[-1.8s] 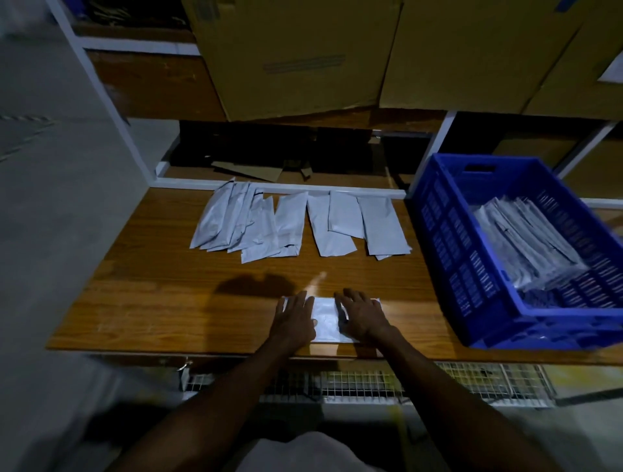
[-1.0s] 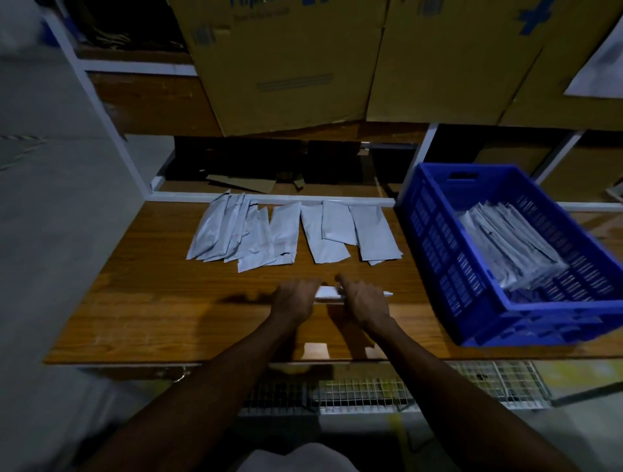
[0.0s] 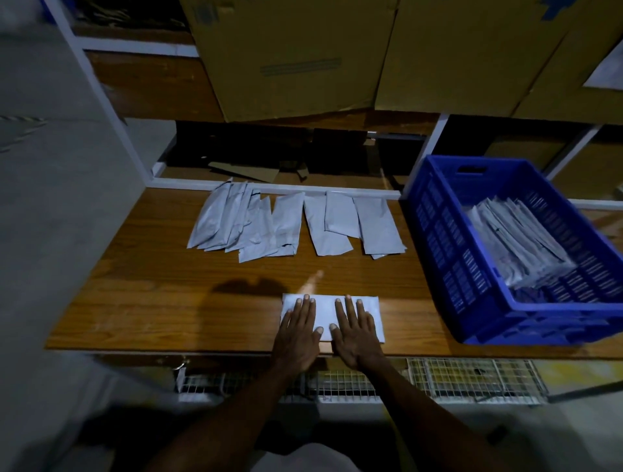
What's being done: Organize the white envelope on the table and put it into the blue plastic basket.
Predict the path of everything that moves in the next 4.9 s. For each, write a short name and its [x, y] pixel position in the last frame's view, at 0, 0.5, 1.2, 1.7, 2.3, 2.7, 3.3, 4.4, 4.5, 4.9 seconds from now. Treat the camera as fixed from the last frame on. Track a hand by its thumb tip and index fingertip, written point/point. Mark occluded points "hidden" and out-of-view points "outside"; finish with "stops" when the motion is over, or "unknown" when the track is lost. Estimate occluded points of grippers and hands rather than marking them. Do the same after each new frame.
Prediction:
white envelope: [331, 318] [331, 317] [329, 317] [333, 314] [341, 270] [391, 219] [538, 210] [489, 240] stops
left hand: [320, 327]/[311, 298] [319, 327]/[311, 299] [312, 317]/[313, 292] [313, 311]/[321, 280] [317, 275]/[335, 244] [349, 229]/[379, 198] [493, 199]/[525, 188] unknown
right hand: [334, 325]/[341, 299] [333, 324]/[340, 299] [340, 317]/[339, 297] [345, 318]/[338, 292] [350, 295]/[355, 255] [410, 243]/[410, 205] [563, 241]/[551, 202] [499, 261]/[506, 258] [503, 261]/[509, 257] [515, 262]/[512, 262]

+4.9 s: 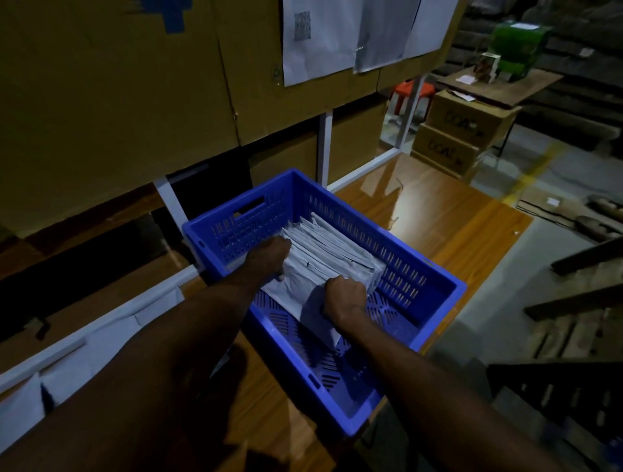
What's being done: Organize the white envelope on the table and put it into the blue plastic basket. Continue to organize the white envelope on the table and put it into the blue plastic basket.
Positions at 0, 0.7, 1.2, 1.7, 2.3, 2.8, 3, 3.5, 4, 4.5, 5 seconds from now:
white envelope: [304, 291] [302, 302] [308, 304] stops
small white envelope: [124, 355] [124, 355] [124, 355] [124, 355] [124, 355] [124, 355] [123, 355] [142, 412] outside outside outside
left hand: [285, 276]/[282, 256] [297, 274]/[282, 241] [278, 299]/[250, 274] outside [151, 448]/[127, 431] [130, 371]/[94, 378] [136, 373]/[88, 375] [121, 430]/[120, 406] outside outside outside
right hand: [337, 298]/[335, 295] [337, 306]/[348, 290] [316, 321]/[330, 286] outside [147, 431]/[160, 408] [132, 401]/[123, 372] [137, 397]/[127, 368] [140, 436]/[102, 391] outside outside outside

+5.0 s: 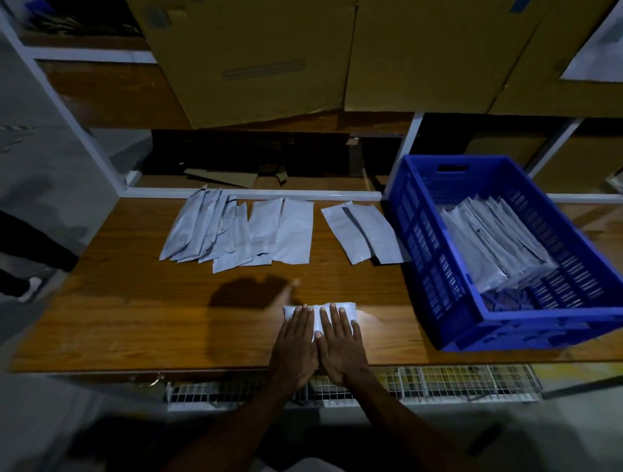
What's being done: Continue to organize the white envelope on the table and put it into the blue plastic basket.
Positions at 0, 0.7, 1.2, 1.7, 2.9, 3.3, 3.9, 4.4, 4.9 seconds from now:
small white envelope: [319, 320] [320, 322] [317, 330] [320, 295] [318, 324] [318, 324] [317, 326] [316, 333] [326, 296]
left hand: [321, 343]/[310, 308] [314, 329]/[309, 304] [306, 329]/[308, 298] [308, 307]/[312, 291] [313, 331]/[307, 304] [312, 330]/[306, 302] [307, 326]/[308, 300] [308, 332]/[314, 295] [314, 295]/[321, 287]
right hand: [322, 334]/[325, 307] [323, 326]/[324, 306] [328, 331]/[325, 306] [325, 310]/[326, 290] [321, 334]/[327, 308] [320, 334]/[327, 308] [325, 332]/[328, 305] [327, 338]/[328, 309] [335, 316]/[333, 283]

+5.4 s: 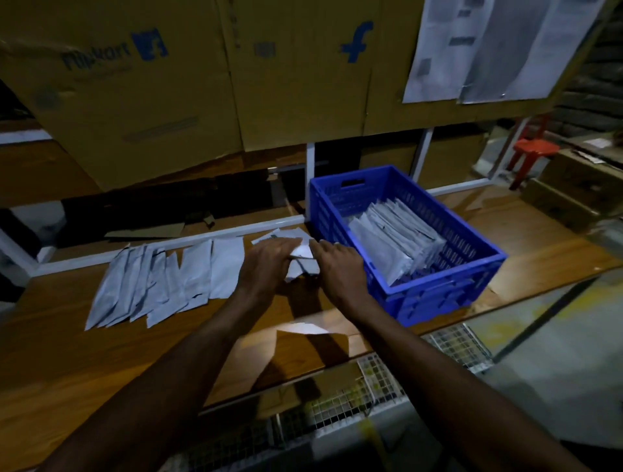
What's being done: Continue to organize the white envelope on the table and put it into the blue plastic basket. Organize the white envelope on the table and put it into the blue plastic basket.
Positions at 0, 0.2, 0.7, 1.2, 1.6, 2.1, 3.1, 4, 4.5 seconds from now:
small white envelope: [303, 250] [338, 227] [384, 229] [363, 252] [360, 256] [369, 246] [357, 245] [384, 252] [384, 252]
left hand: [294, 267]/[298, 241] [324, 232]/[335, 221] [374, 224]/[384, 216] [354, 244]/[363, 233] [348, 242]/[361, 237] [361, 230]/[368, 220] [361, 229]/[360, 218] [328, 244]/[317, 229] [286, 285]/[278, 274]
right hand: [319, 271]/[317, 243] [364, 242]/[356, 223] [404, 239]/[403, 236] [375, 254]/[377, 251] [374, 251]/[377, 247] [389, 244]/[386, 241] [366, 248]/[367, 242] [336, 242]/[341, 225] [294, 276]/[300, 262]

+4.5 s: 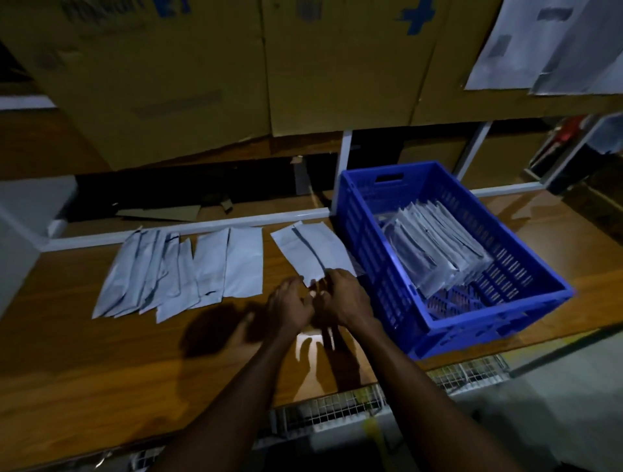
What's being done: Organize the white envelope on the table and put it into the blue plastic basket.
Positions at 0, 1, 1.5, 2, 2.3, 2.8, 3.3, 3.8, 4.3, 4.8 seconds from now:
long white envelope: [326, 249] [321, 246] [301, 303] [267, 376] [266, 378] stops
left hand: [310, 294]/[301, 280] [302, 254]/[323, 231] [281, 308]/[289, 285] [246, 392]/[254, 350] [264, 394]/[256, 356] [263, 381]/[254, 355] [263, 379]/[255, 354] [265, 379]/[254, 350] [257, 365]/[255, 345] [255, 369]/[252, 343]
right hand: [321, 290]/[328, 272] [326, 276]/[326, 245] [304, 314]/[299, 286] [285, 389]/[274, 357] [271, 383]/[275, 350] [271, 378]/[278, 345] [270, 376]/[277, 344] [273, 372]/[279, 343] [279, 362]/[278, 342] [284, 361]/[279, 343]

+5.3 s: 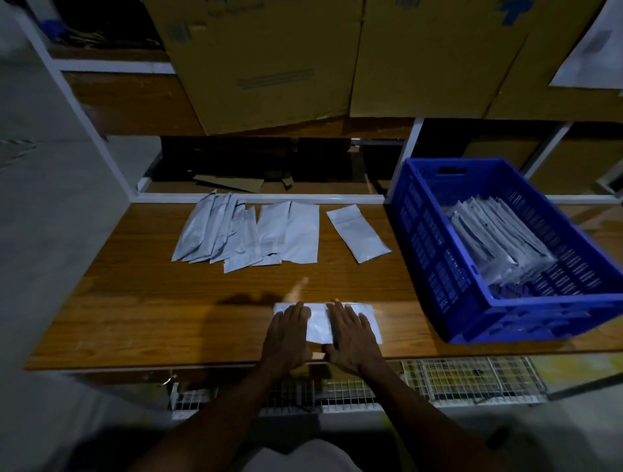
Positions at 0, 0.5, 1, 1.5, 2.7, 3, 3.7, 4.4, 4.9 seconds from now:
long white envelope: [323, 323] [325, 326] [325, 325] [324, 326] [324, 341] [332, 332] [419, 215] [491, 215] [464, 237]
left hand: [306, 347]/[306, 314] [319, 333]/[309, 306] [318, 332]/[309, 307] [318, 333]/[309, 307] [294, 359]/[307, 319] [314, 352]/[316, 332] [388, 212]/[408, 196] [468, 197]/[479, 200] [449, 220]/[457, 216]
right hand: [326, 347]/[331, 308] [329, 333]/[333, 308] [329, 332]/[333, 307] [328, 333]/[333, 308] [346, 360]/[334, 327] [352, 349]/[340, 317] [453, 239]/[441, 213] [512, 235]/[512, 235] [481, 249]/[488, 248]

